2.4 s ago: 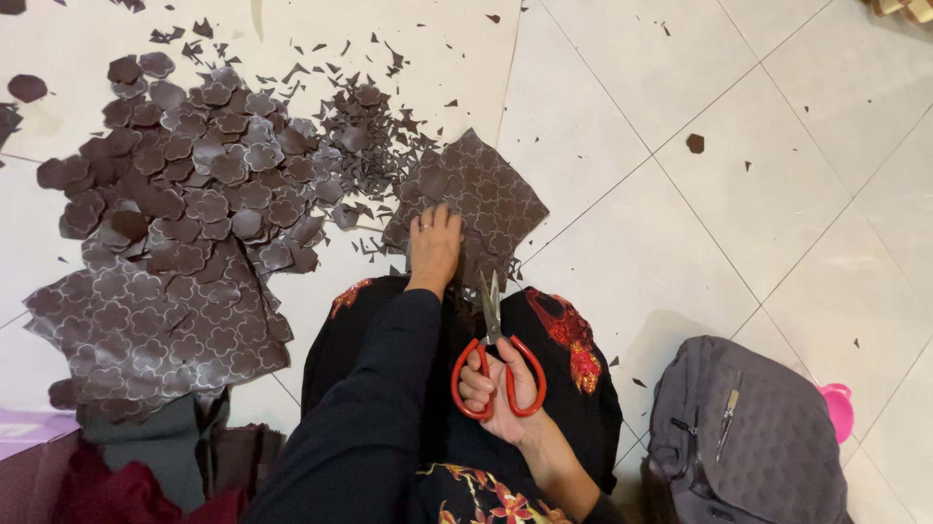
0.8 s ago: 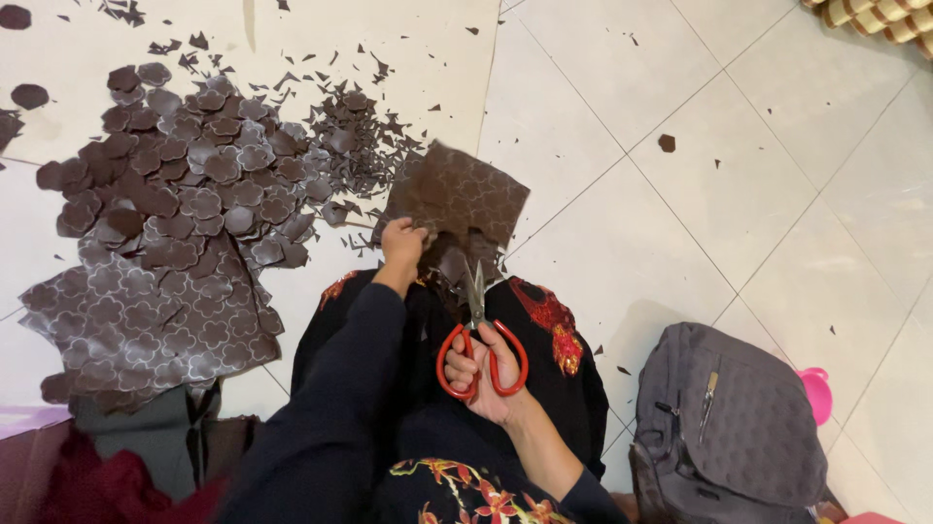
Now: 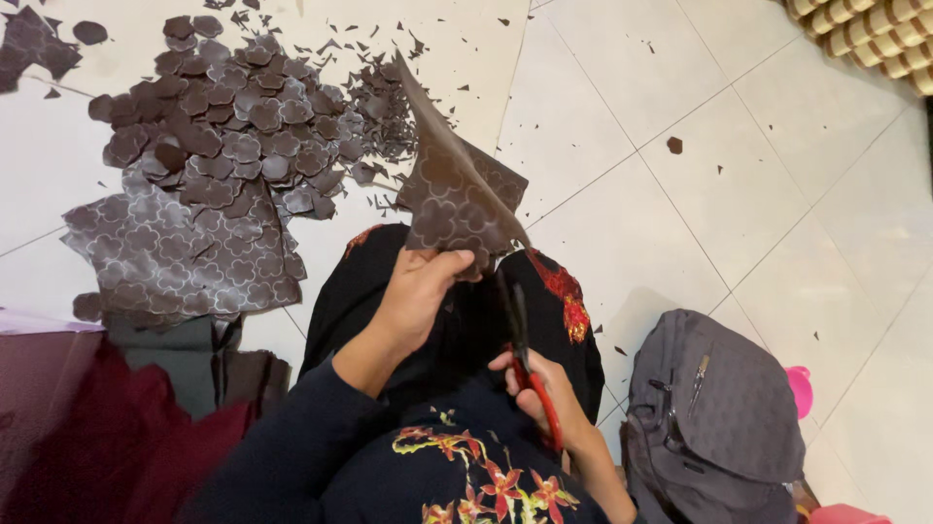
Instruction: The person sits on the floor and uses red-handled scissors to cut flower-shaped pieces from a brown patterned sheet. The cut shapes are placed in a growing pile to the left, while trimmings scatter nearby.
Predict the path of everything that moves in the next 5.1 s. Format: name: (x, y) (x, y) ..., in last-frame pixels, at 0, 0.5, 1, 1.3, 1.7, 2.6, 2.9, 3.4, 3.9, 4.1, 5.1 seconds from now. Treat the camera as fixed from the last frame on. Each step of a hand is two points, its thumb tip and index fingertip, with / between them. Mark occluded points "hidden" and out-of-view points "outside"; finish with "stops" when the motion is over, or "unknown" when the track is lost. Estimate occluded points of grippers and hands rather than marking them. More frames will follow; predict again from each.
red-handled scissors: (526, 364) (537, 383) (542, 386) (541, 382) (541, 381) (537, 378) (540, 380) (537, 376) (536, 380) (536, 379) (560, 376)
brown flower-patterned sheet: (455, 189) (491, 237) (507, 261) (507, 261) (504, 265) (502, 261) (480, 246) (480, 248) (481, 247) (483, 249) (502, 261)
left hand: (464, 256)/(470, 235) (498, 312)/(510, 291) (505, 331)/(519, 299) (511, 334)/(518, 308) (507, 336)/(518, 308) (501, 331)/(511, 308) (483, 308)/(494, 286) (485, 314)/(498, 288) (492, 321)/(498, 284) (497, 322)/(499, 287) (499, 335)/(515, 296)
right hand: (522, 399)/(499, 369) (543, 416)/(505, 381) (566, 425)/(501, 384) (566, 432)/(499, 384) (577, 427)/(517, 402) (570, 426)/(499, 384) (565, 436)/(496, 371) (561, 421)/(501, 381) (573, 423)/(512, 393) (573, 421)/(514, 396) (554, 367)/(548, 382)

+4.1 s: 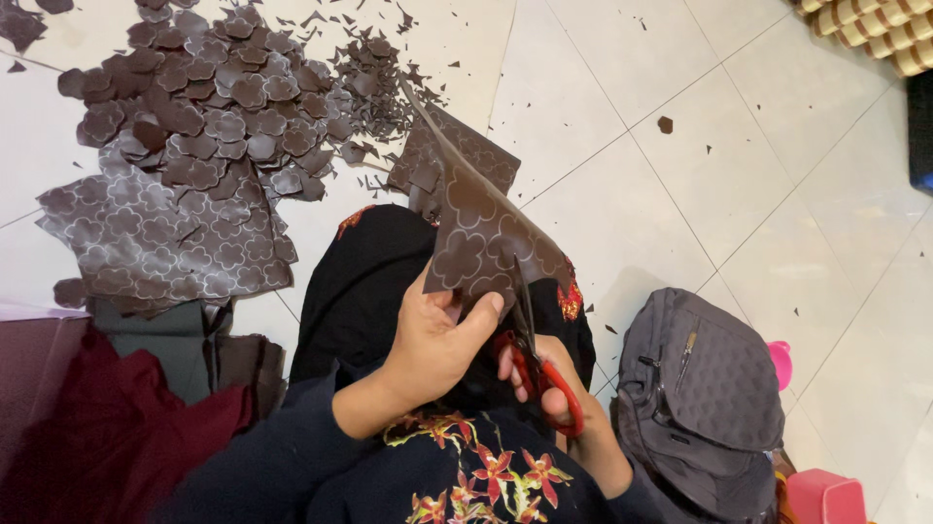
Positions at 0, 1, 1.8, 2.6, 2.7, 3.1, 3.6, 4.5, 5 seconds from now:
red-handled scissors: (532, 357) (555, 353) (533, 339) (536, 353) (538, 352) (538, 353) (538, 356) (537, 349) (532, 332)
brown flower-patterned sheet: (481, 229) (501, 240) (469, 189) (494, 200) (498, 199) (509, 208) (524, 224) (536, 250) (536, 227)
left hand: (495, 301)/(498, 266) (498, 314)/(513, 274) (482, 264)/(495, 218) (489, 279)/(507, 216) (487, 280)/(508, 220) (491, 289)/(520, 228) (493, 305)/(530, 245) (492, 305)/(535, 233) (493, 276)/(535, 209)
right hand: (570, 397)/(510, 374) (549, 345)/(542, 360) (548, 385)/(523, 363) (573, 391)/(537, 388) (576, 390)/(532, 387) (575, 391)/(536, 390) (586, 389)/(526, 395) (579, 379)/(537, 389) (569, 355)/(530, 374)

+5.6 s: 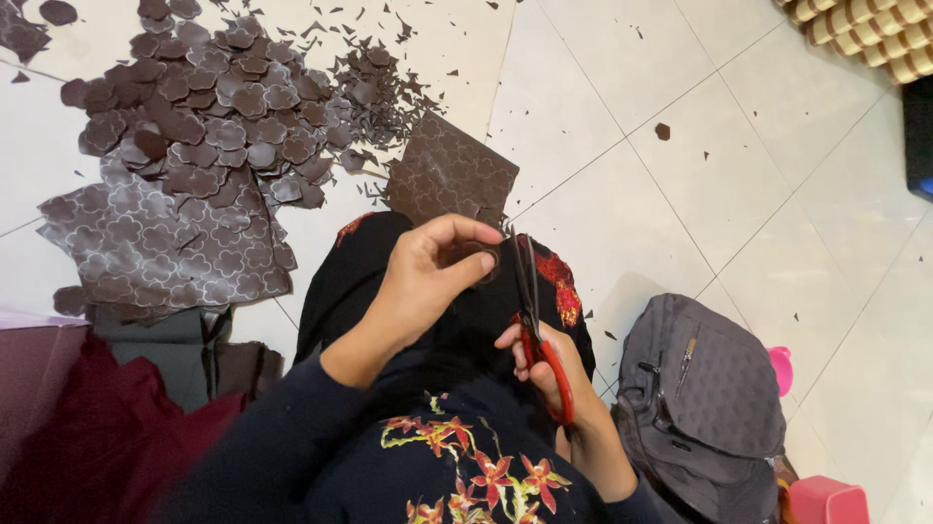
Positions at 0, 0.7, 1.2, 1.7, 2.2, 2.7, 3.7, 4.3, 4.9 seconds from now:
red-handled scissors: (534, 335) (534, 353) (539, 359) (549, 332) (524, 337) (548, 299) (530, 309) (495, 328) (499, 334)
brown flower-shaped cutout: (477, 263) (486, 291) (480, 296) (483, 270) (489, 271) (500, 292) (473, 267) stops
left hand: (490, 262)/(495, 239) (497, 299)/(481, 203) (495, 304)/(483, 198) (485, 267)/(481, 205) (488, 276)/(477, 228) (493, 287)/(492, 279) (472, 276)/(468, 236) (476, 273)/(476, 247) (478, 271)/(478, 247)
right hand: (542, 370)/(504, 346) (553, 396)/(505, 371) (564, 400)/(533, 390) (565, 373)/(509, 348) (530, 373)/(489, 340) (508, 311)/(510, 315) (512, 328)/(494, 310) (498, 358)/(469, 343) (526, 364)/(484, 361)

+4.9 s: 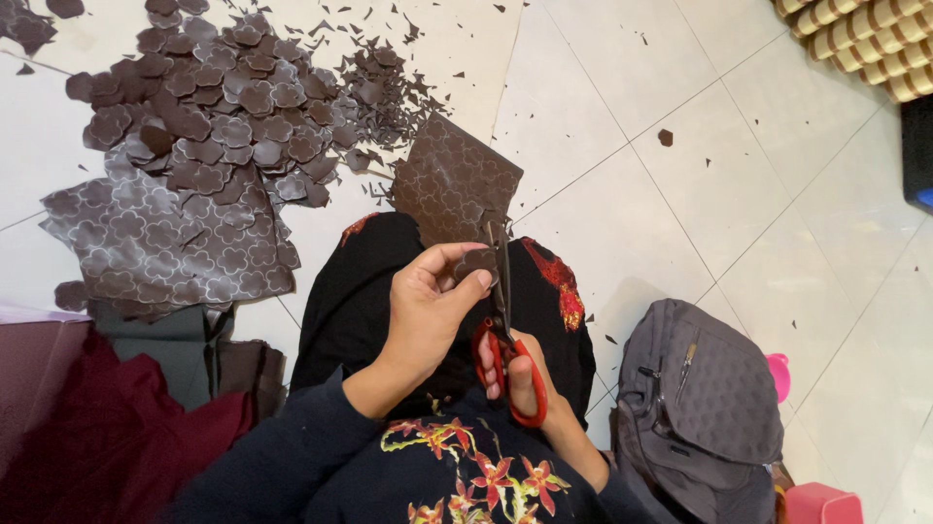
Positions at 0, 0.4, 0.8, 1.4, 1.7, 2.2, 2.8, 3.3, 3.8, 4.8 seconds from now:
red-handled scissors: (504, 336) (508, 336) (510, 337) (521, 334) stops
left hand: (485, 274)/(486, 249) (488, 275)/(488, 252) (491, 276)/(492, 253) (486, 276)/(496, 253) (491, 282)/(492, 255) (490, 288)/(494, 263) (492, 290)/(496, 259) (490, 291)/(491, 261) (486, 294)/(491, 265) (488, 294)/(498, 269)
right hand: (532, 368)/(488, 363) (544, 373)/(478, 358) (548, 375)/(494, 366) (537, 371)/(487, 343) (540, 375)/(488, 348) (558, 373)/(496, 361) (552, 376)/(490, 352) (553, 374)/(497, 358) (570, 369)/(511, 362) (564, 370)/(517, 376)

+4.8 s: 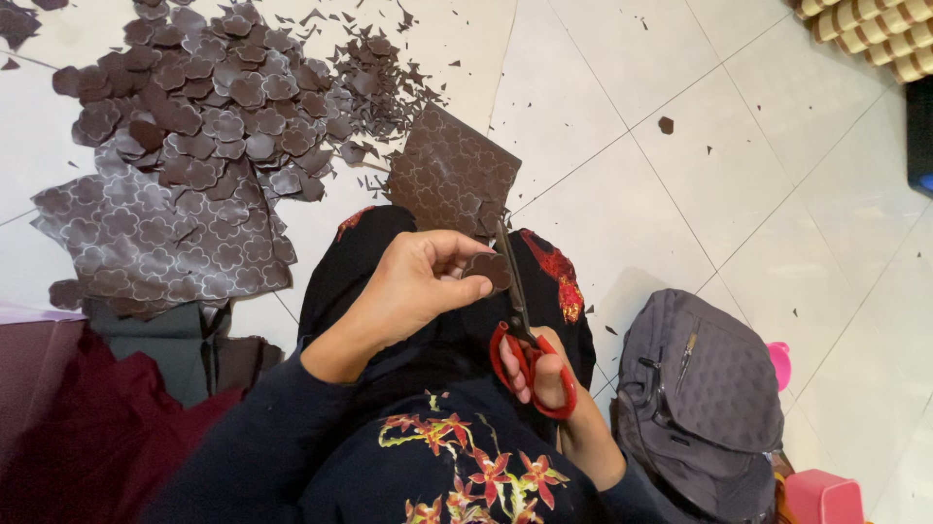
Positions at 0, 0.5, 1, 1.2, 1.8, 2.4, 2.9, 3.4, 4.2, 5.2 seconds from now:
red-handled scissors: (525, 330) (522, 302) (518, 285) (515, 284) (514, 283) (513, 284) (498, 289) (531, 285) (570, 290) (642, 284)
brown flower-patterned sheet: (450, 179) (450, 179) (450, 179) (450, 179) (450, 179) (450, 179) (454, 290) (452, 285) (393, 221) (489, 269)
brown flower-shaped cutout: (488, 272) (458, 236) (407, 216) (378, 212) (343, 186) hidden hidden hidden hidden hidden
left hand: (485, 288)/(494, 262) (450, 248)/(451, 220) (401, 210)/(411, 197) (374, 209)/(376, 193) (356, 189)/(335, 148) (438, 228)/(436, 220) (440, 286)/(442, 230) (441, 290)/(442, 299) (425, 244)/(435, 263) (424, 312)/(443, 275)
right hand: (562, 363)/(516, 369) (560, 302)/(505, 332) (550, 262)/(509, 297) (541, 260)/(505, 295) (533, 260)/(506, 294) (527, 263)/(503, 295) (500, 271)/(465, 291) (493, 304)/(483, 278) (547, 309)/(530, 281) (590, 284)/(589, 259)

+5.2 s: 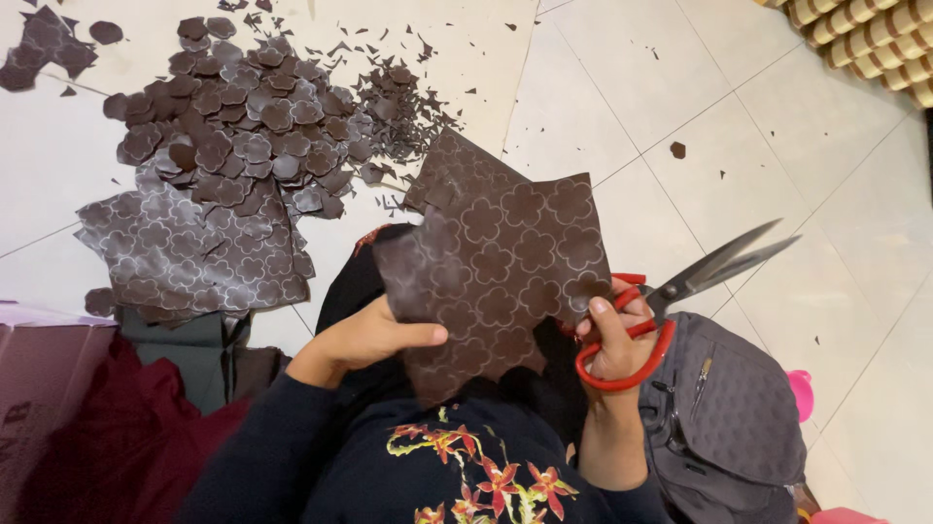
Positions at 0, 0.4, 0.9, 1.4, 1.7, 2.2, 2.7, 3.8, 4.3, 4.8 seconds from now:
red-handled scissors: (652, 304) (630, 299) (547, 344) (541, 349) (530, 351) (529, 325) (534, 334) (601, 319) (567, 349) (525, 365)
brown flower-patterned sheet: (496, 277) (480, 264) (446, 236) (468, 251) (445, 224) (455, 201) (443, 200) (514, 243) (447, 183) (388, 186)
left hand: (436, 327)/(455, 291) (428, 309)/(437, 276) (397, 291)/(404, 273) (411, 300)/(415, 258) (418, 258)/(420, 243) (445, 227)/(446, 227) (428, 236)/(428, 226) (464, 320)/(478, 288) (470, 285)/(475, 264) (476, 279)/(484, 273)
right hand: (600, 303)/(599, 279) (593, 306)/(584, 284) (535, 363)/(520, 343) (526, 364)/(514, 354) (520, 360)/(515, 382) (535, 320)/(513, 362) (536, 327)/(517, 363) (564, 329)/(556, 319) (553, 374)/(525, 351) (521, 386)/(493, 371)

